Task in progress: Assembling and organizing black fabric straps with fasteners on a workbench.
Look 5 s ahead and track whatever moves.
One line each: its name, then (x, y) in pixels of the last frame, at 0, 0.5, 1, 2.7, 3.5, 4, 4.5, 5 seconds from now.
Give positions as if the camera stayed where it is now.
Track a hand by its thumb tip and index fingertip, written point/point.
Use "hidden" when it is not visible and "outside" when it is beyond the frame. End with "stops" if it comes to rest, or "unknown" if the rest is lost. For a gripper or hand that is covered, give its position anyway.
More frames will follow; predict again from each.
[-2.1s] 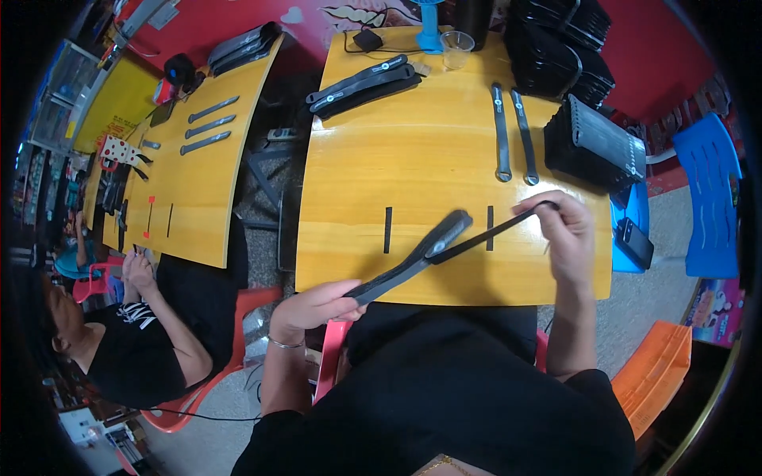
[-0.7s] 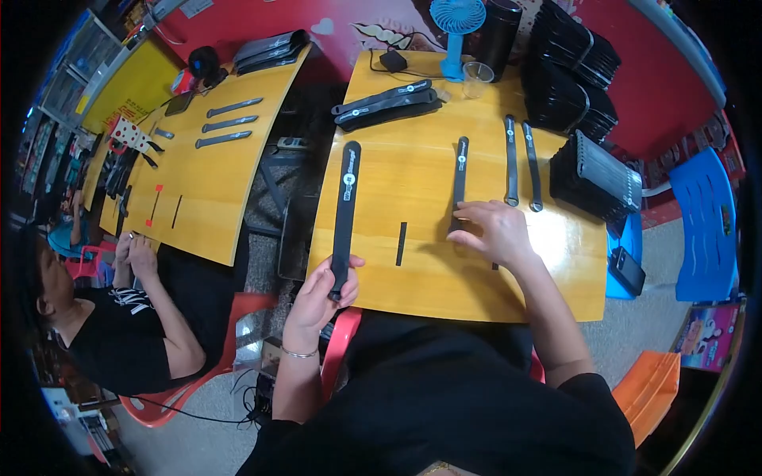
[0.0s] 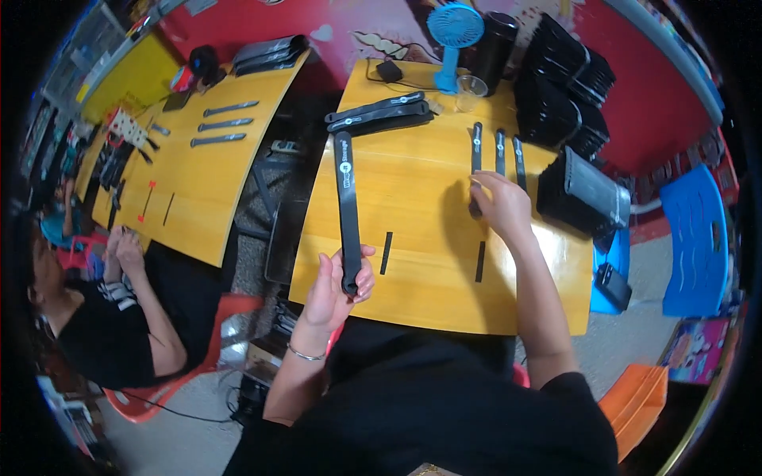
stack of black fabric straps: (348, 212) (335, 198) (325, 203) (329, 203) (389, 178) (381, 179) (356, 179) (335, 233)
small thin wooden pick: (475, 181) hidden hidden hidden (402, 306) (409, 308) (421, 288) (434, 267)
left hand: (321, 245)/(374, 248) (320, 221)/(357, 223) (313, 217)/(349, 216) (315, 217)/(352, 219) (347, 229)/(425, 204) (341, 231)/(417, 202) (383, 228)/(397, 198) (405, 255)/(397, 223)
right hand: (482, 190)/(485, 175) (715, 367)/(715, 362) (723, 345)/(722, 339) (596, 225)/(592, 192) (395, 308)/(404, 249) (397, 310)/(402, 252) (418, 307)/(405, 277) (440, 272)/(436, 235)

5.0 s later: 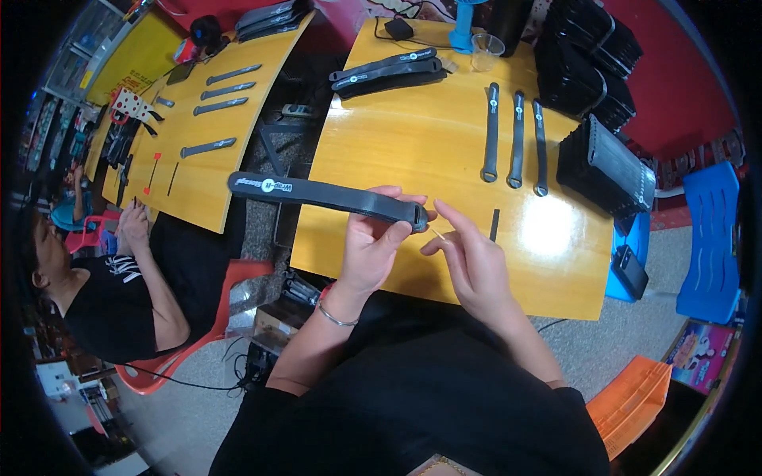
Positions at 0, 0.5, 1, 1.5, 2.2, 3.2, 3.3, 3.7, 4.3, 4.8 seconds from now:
stack of black fabric straps: (331, 196) (316, 213) (315, 249) (311, 238) (322, 184) (359, 172) (370, 173) (379, 181) (432, 206) (435, 195)
black fabric strap with logo: hidden hidden hidden hidden hidden hidden hidden hidden (428, 230) (433, 202)
small thin wooden pick: (439, 236) (422, 238) (420, 236) hidden hidden hidden hidden hidden hidden (421, 274)
left hand: (408, 221)/(400, 185) (413, 234)/(397, 193) (416, 238)/(399, 202) (416, 223)/(397, 189) (415, 232)/(411, 200) (407, 240)/(414, 231) (413, 242)/(421, 233) (416, 252)/(428, 247) (400, 274)/(419, 265) (410, 244)/(427, 237)
right hand: (446, 241)/(442, 200) (433, 244)/(431, 200) (439, 243)/(434, 204) (426, 229)/(419, 204) (434, 226)/(420, 216) (438, 248)/(434, 218) (425, 260)/(423, 223) (428, 251)/(423, 243) (442, 232)/(439, 236) (426, 255)/(404, 240)

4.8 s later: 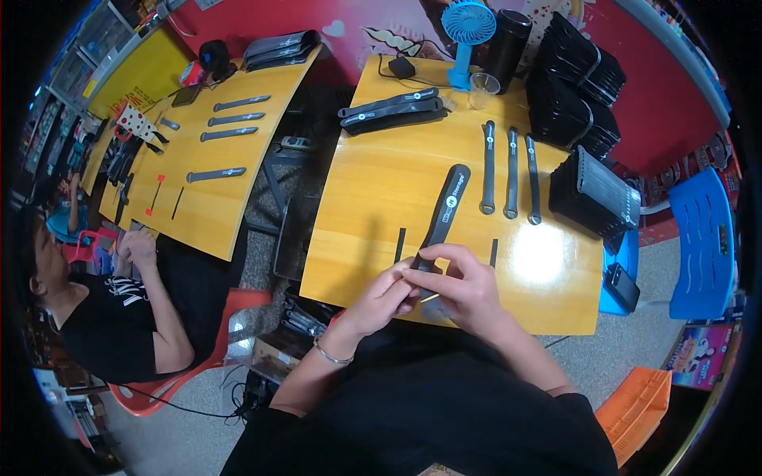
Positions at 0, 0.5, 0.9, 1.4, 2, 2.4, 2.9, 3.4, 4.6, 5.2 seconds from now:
stack of black fabric straps: (441, 226) (394, 270) (317, 230) (392, 110) (388, 93) (387, 105) (347, 188) (323, 223) (344, 201) (345, 199)
black fabric strap with logo: (439, 232) (513, 203) (606, 133) (452, 186) (456, 167) (464, 162) stops
small thin wooden pick: (430, 297) hidden hidden hidden hidden hidden (432, 241) (430, 260) hidden hidden
left hand: (417, 271)/(432, 265) (356, 297)/(367, 304) (306, 273)/(316, 279) (395, 137)/(405, 144) (395, 105)/(404, 112) (391, 125)/(406, 127) (378, 203)/(393, 178) (381, 238)/(385, 201) (434, 247)/(408, 194) (416, 239)/(408, 198)
right hand: (433, 281)/(415, 267) (557, 165)/(546, 154) (616, 135)/(618, 119) (441, 239)/(444, 210) (453, 204)/(459, 179) (464, 189)/(467, 165) (443, 249)/(439, 216) (437, 265)/(434, 237) (446, 245)/(441, 234) (433, 251)/(432, 231)

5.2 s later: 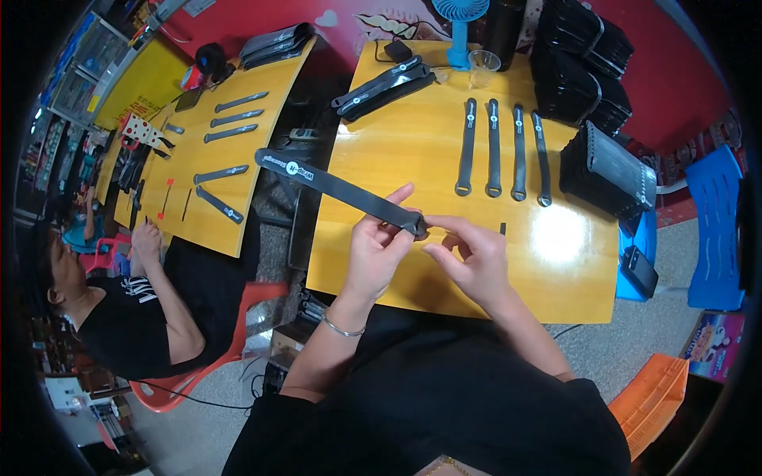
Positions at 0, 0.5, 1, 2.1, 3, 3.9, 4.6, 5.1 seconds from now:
stack of black fabric straps: (342, 190) (378, 178) (375, 205) (350, 258) (312, 201) (324, 194) (314, 215) (323, 255)
black fabric strap with logo: hidden hidden hidden (582, 127) (436, 137) (446, 133) stops
small thin wooden pick: hidden hidden hidden hidden hidden (431, 230) (412, 231) (413, 230)
left hand: (418, 228)/(409, 185) (431, 244)/(437, 221) (427, 276)/(427, 262) (331, 304)/(335, 307) (310, 236)/(343, 245) (383, 211)/(378, 183) (395, 221)/(378, 191) (405, 224)/(384, 199)
right hand: (436, 240)/(433, 219) (443, 234)/(446, 229) (428, 285)/(429, 272) (678, 119)/(666, 96) (438, 179)/(439, 166) (445, 230)/(433, 204) (433, 239)/(417, 209) (422, 239)/(411, 209)

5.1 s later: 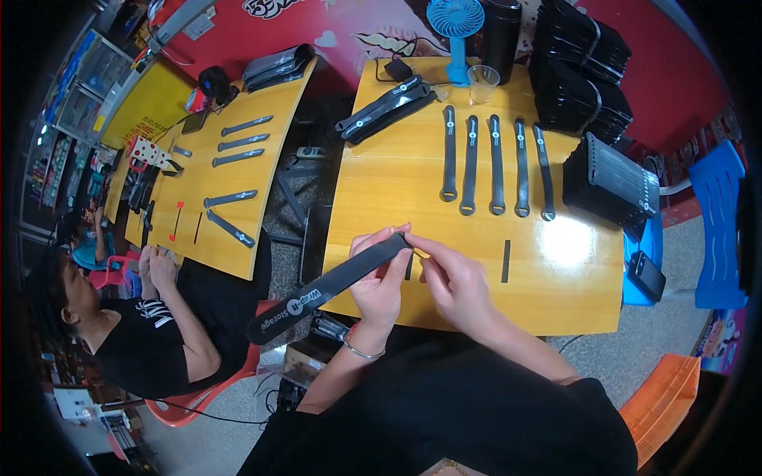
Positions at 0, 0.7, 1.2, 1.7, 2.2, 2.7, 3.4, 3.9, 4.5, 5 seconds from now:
stack of black fabric straps: (333, 282) (331, 254) (361, 171) (376, 193) (362, 199) (439, 264) (358, 239) (408, 224) (298, 243) (305, 233)
black fabric strap with logo: (449, 154) (449, 154) (449, 154) (449, 154) (449, 154) (449, 154) (449, 154) (449, 154) (449, 154) (416, 168)
black fabric strap with logo: hidden hidden hidden hidden hidden (447, 281) (381, 267) (432, 269) (473, 139) (496, 167)
small thin wooden pick: (419, 255) hidden hidden hidden hidden hidden (475, 303) (439, 270) (479, 205) (497, 172)
left hand: (411, 249)/(390, 227) (417, 246)/(398, 217) (421, 244)/(402, 234) (413, 247)/(402, 252) (414, 260)/(419, 266) (416, 315)/(401, 314) (399, 265)/(413, 255) (394, 266)/(412, 278) (300, 260)/(321, 267) (313, 247)/(335, 221)
right hand: (428, 263)/(417, 236) (432, 244)/(419, 233) (431, 242)/(421, 231) (426, 265)/(422, 243) (422, 263)/(421, 260) (499, 235)/(496, 236) (436, 302)/(429, 291) (425, 256)/(401, 244) (440, 143)/(419, 131) (437, 170)/(427, 166)

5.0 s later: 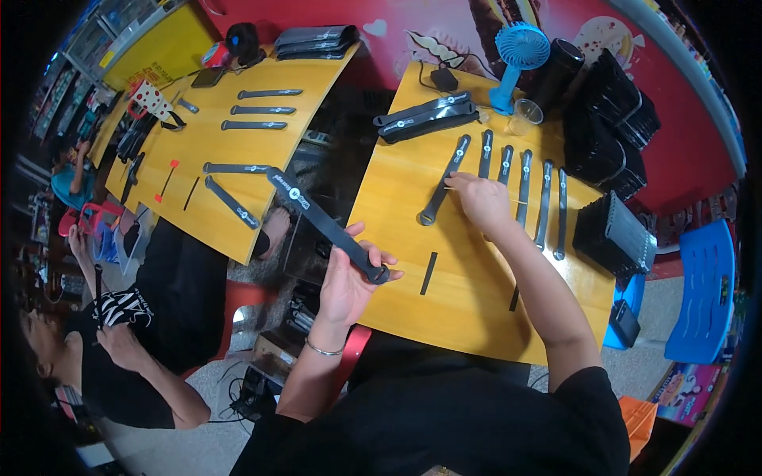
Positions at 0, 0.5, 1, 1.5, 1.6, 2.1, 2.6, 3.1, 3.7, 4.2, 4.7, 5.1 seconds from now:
stack of black fabric straps: (330, 227) (360, 215) (349, 239) (346, 260) (347, 259) (345, 248) (376, 198) (405, 175) (429, 198) (453, 186) (497, 260) (457, 235)
black fabric strap with logo: hidden hidden hidden hidden hidden hidden hidden hidden hidden hidden (502, 260) (455, 248)
small thin wooden pick: (522, 203) (491, 234) (440, 281) (445, 278) (445, 275) (440, 278) hidden hidden hidden hidden hidden hidden
left hand: (337, 244)/(363, 220) (395, 242)/(392, 212) (424, 262)/(410, 227) (431, 269)/(415, 236) (434, 269)/(418, 236) (430, 265)/(414, 232) (444, 265)/(427, 224) (454, 263)/(437, 251) (452, 275)/(448, 280) (475, 283)/(462, 287) (456, 307)/(448, 300) (464, 279)/(476, 275)
right hand: (465, 188)/(455, 182) (460, 267)/(451, 235) (450, 288)/(449, 254) (453, 286)/(454, 257) (453, 285)/(453, 255) (446, 282)/(443, 258) (454, 272)/(447, 256) (463, 266)/(454, 253) (452, 293)/(461, 264) (486, 273)/(487, 273) (509, 296)/(507, 298) (469, 316)/(469, 297)

